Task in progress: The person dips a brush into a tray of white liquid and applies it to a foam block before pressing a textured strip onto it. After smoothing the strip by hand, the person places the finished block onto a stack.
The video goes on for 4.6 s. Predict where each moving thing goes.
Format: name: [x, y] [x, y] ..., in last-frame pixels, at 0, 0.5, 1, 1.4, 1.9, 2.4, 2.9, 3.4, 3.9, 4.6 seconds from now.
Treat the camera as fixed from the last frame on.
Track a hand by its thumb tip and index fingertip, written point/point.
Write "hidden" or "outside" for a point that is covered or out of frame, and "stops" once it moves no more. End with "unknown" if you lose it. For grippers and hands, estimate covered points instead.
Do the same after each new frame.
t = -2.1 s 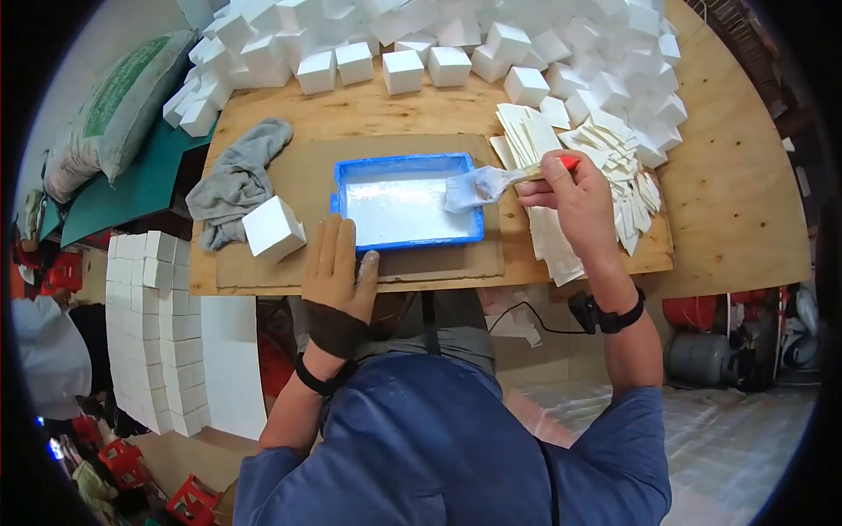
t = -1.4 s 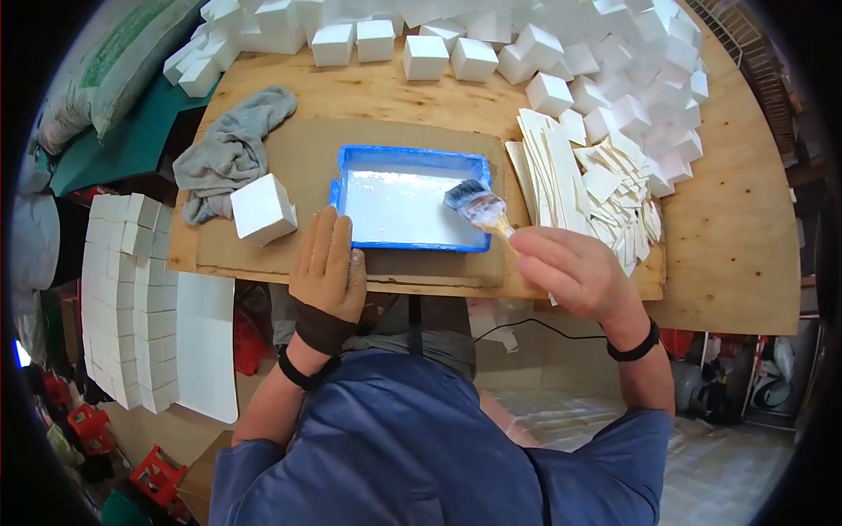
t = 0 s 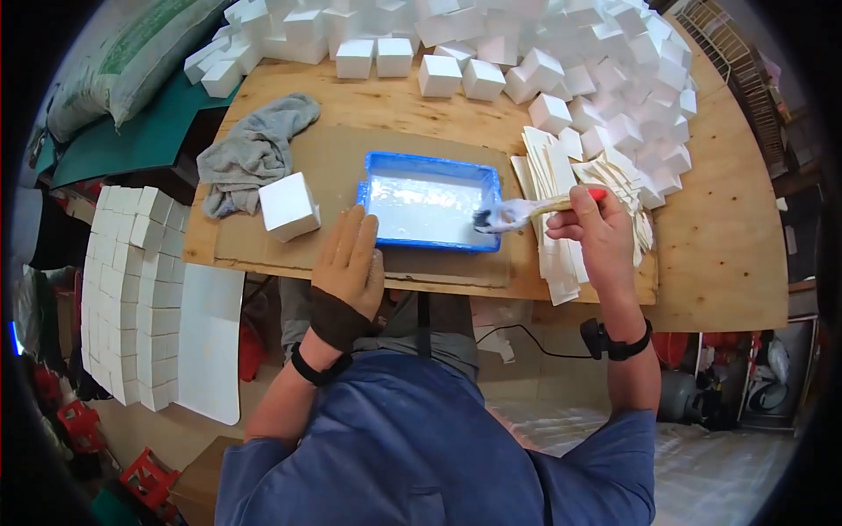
paintbrush with red-tipped handle: [533, 209] [537, 203] [535, 201] [584, 187] [574, 194] [512, 224] [451, 261] [497, 207] [484, 235] [513, 184]
white foam block: [289, 206] [289, 206] [289, 206] [271, 216] [323, 230] [393, 214] [389, 202] [372, 192] [355, 182] [378, 195]
left hand: [369, 252]/[371, 216] [279, 242]/[230, 206] [289, 235]/[251, 181] [285, 242]/[240, 197] [335, 270]/[294, 202] [385, 253]/[363, 169] [371, 235]/[352, 161] unknown
right hand: [586, 186]/[574, 194] [588, 177]/[576, 191] [590, 178]/[577, 185] [629, 179]/[608, 180] [607, 187]/[597, 187] [546, 252]/[561, 210] [474, 307]/[489, 278] [504, 234]/[532, 198] [494, 266]/[522, 233] [534, 213]/[552, 182]

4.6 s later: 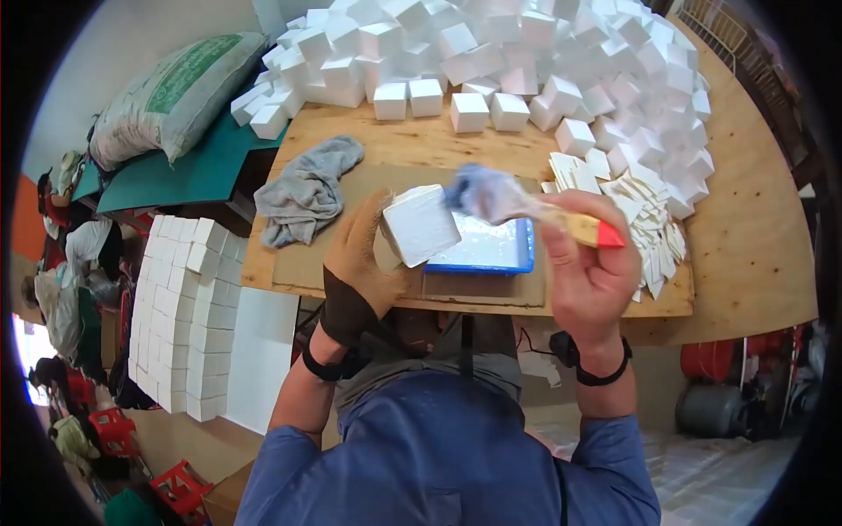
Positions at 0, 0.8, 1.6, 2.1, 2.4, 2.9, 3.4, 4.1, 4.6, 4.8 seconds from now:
paintbrush with red-tipped handle: [526, 208] [466, 245] [455, 235] [459, 224] [470, 219] [495, 246] [472, 270] [473, 279] [471, 282] [479, 280]
white foam block: [420, 225] [388, 196] [361, 200] [365, 202] [367, 204] [360, 211] [367, 216] stops
left hand: [418, 249]/[383, 189] [340, 202]/[392, 193] [319, 210]/[374, 190] [322, 210]/[379, 195] [326, 211]/[383, 194] [313, 222]/[368, 192] [324, 229]/[374, 193] [328, 238]/[377, 195] stops
right hand: [546, 230]/[559, 202] [511, 263]/[528, 233] [470, 260]/[489, 231] [481, 244]/[501, 215] [493, 239]/[512, 211] [549, 263]/[550, 233] [518, 290]/[525, 257] [520, 298]/[523, 265] [524, 288]/[517, 263] [533, 282]/[522, 261]

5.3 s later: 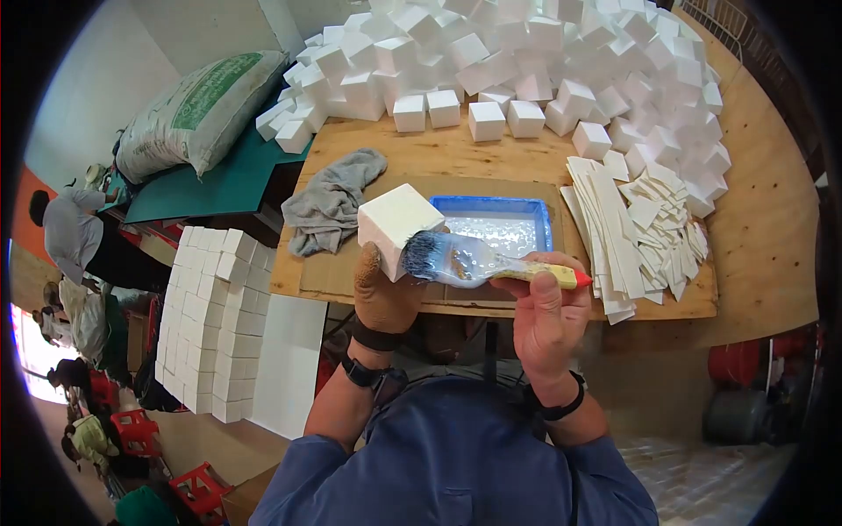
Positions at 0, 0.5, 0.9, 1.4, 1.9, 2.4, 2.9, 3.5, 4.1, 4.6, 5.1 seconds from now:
paintbrush with red-tipped handle: [492, 266] [600, 215] [547, 218] stops
white foam block: [399, 229] [368, 224] [370, 227] [369, 230] [375, 236] [385, 254] [395, 247] [345, 227] [413, 216] [575, 275] [570, 279]
textured white square piece: hidden hidden hidden hidden hidden hidden hidden hidden [675, 267] [693, 277] [586, 294]
left hand: [364, 248]/[401, 205] [334, 243]/[378, 207] [339, 243]/[380, 211] [334, 246]/[375, 213] [331, 254]/[376, 218] [343, 272]/[391, 221] [355, 263]/[406, 218] [325, 256]/[368, 229] [379, 235]/[428, 205] [571, 312]/[541, 224] [544, 307]/[551, 234]
right hand: [548, 276]/[539, 255] [629, 234]/[638, 222] [569, 228]/[575, 222] [566, 263]/[568, 247] [546, 299]/[554, 285] [399, 307]/[396, 244] [418, 303]/[428, 232] [713, 270]/[712, 267] [693, 270]/[696, 263] [706, 284]/[708, 268] [607, 296]/[609, 293]

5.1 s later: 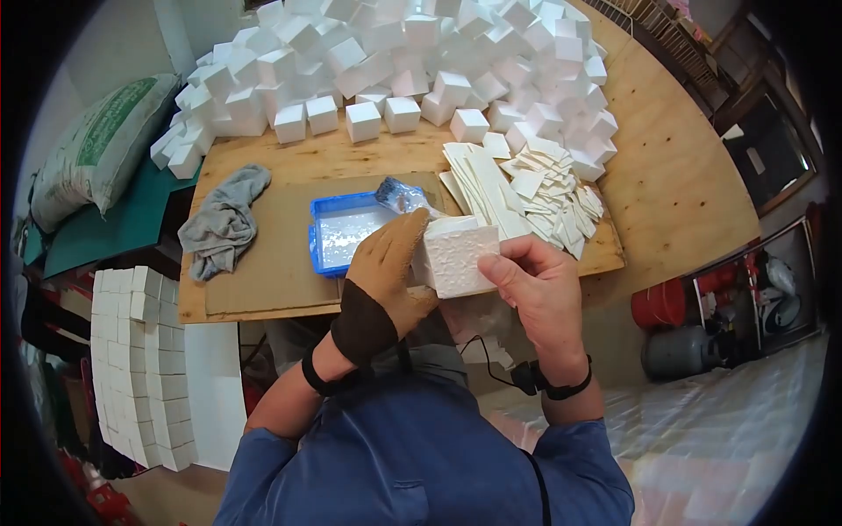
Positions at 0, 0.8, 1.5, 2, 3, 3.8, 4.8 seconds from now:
white foam block: [450, 252] [434, 256] [423, 260] [356, 245] [261, 250] [263, 256] [242, 284]
textured white square piece: [464, 262] [440, 259] [424, 261] [345, 241] hidden hidden hidden
textured white square piece: [528, 183] [528, 183] [528, 183] [528, 183] [518, 179] [513, 178] [248, 289]
left hand: [431, 284]/[421, 213] [418, 288]/[408, 219] [420, 290]/[386, 216] [359, 275]/[307, 207] [245, 277]/[234, 238] [245, 284]/[241, 247] [219, 304]/[250, 274]
right hand: [485, 259]/[488, 256] [455, 253]/[462, 256] [494, 229]/[503, 221] [536, 181]/[545, 191] [529, 179]/[538, 188] [520, 196]/[528, 198] [262, 288]/[270, 289]

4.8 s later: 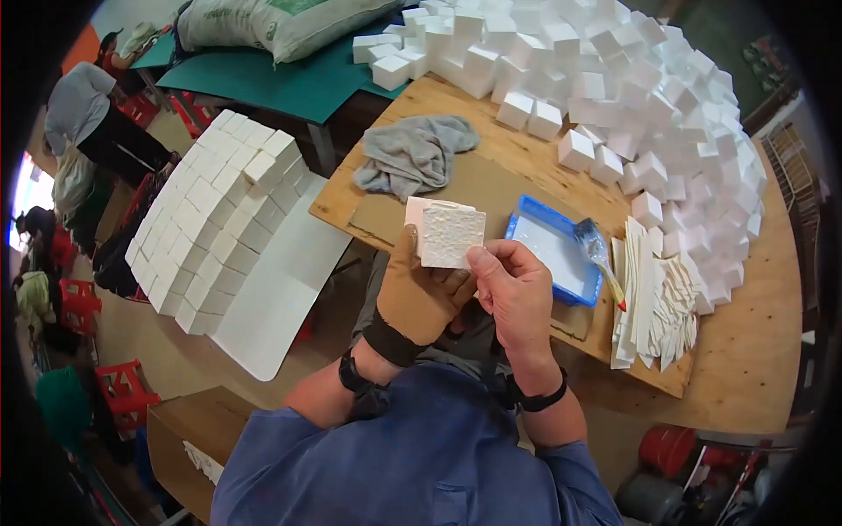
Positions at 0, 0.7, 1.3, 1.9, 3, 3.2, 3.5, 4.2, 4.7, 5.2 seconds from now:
white foam block: [437, 226] [424, 227] [410, 222] [409, 228] hidden hidden [426, 225] [333, 292] [366, 303] [344, 303]
textured white square piece: [453, 238] [438, 233] [413, 231] [409, 234] hidden hidden [426, 222] hidden hidden hidden
left hand: [402, 229]/[448, 222] [384, 234]/[426, 224] [369, 232]/[414, 214] [382, 235]/[414, 216] [432, 247]/[420, 202] [431, 254]/[420, 211] [420, 247]/[394, 195] [307, 312]/[337, 276] [333, 314]/[364, 283] [336, 319]/[334, 277]
right hand: [476, 249]/[478, 253] [457, 232]/[456, 248] [420, 263]/[415, 239] [439, 258]/[444, 230] [376, 248]/[418, 176] [373, 251]/[416, 181] [432, 217]/[454, 160] [382, 320]/[383, 277] [374, 320]/[383, 269] [371, 329]/[376, 294]

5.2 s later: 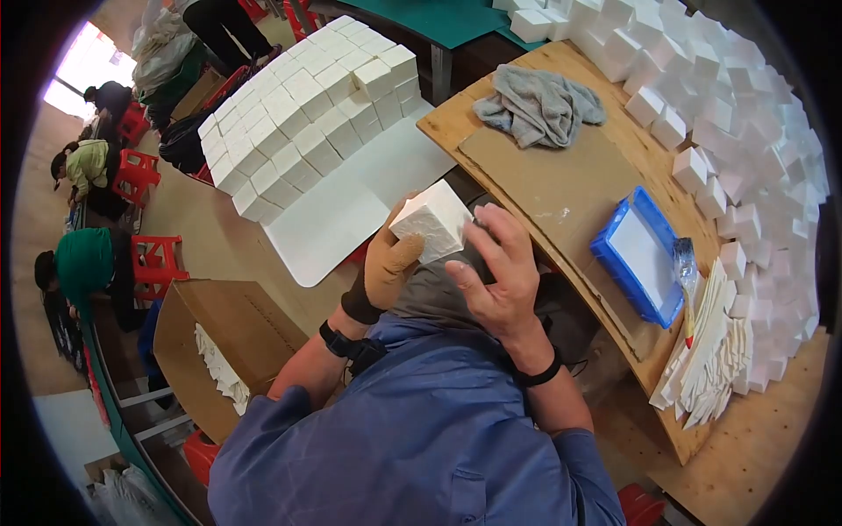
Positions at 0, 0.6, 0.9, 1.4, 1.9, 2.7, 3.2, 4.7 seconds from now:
white foam block: [432, 222] [425, 220] [413, 212] [389, 203] [409, 213] [417, 218] [437, 221] [419, 223]
textured white square piece: hidden hidden hidden [387, 206] [413, 213] [423, 219] hidden hidden
left hand: [416, 236]/[425, 195] [430, 253]/[400, 194] [397, 227]/[415, 189] [438, 253]/[433, 215] [373, 211]/[424, 207] [382, 217]/[426, 218] [401, 225]/[395, 194] [398, 234]/[390, 198]
right hand: [452, 259]/[473, 222] [442, 241]/[455, 219] [465, 228]/[469, 209] [429, 232]/[445, 204] [417, 242]/[428, 191] [426, 248]/[441, 190] [451, 234]/[468, 195] [431, 238]/[453, 200]

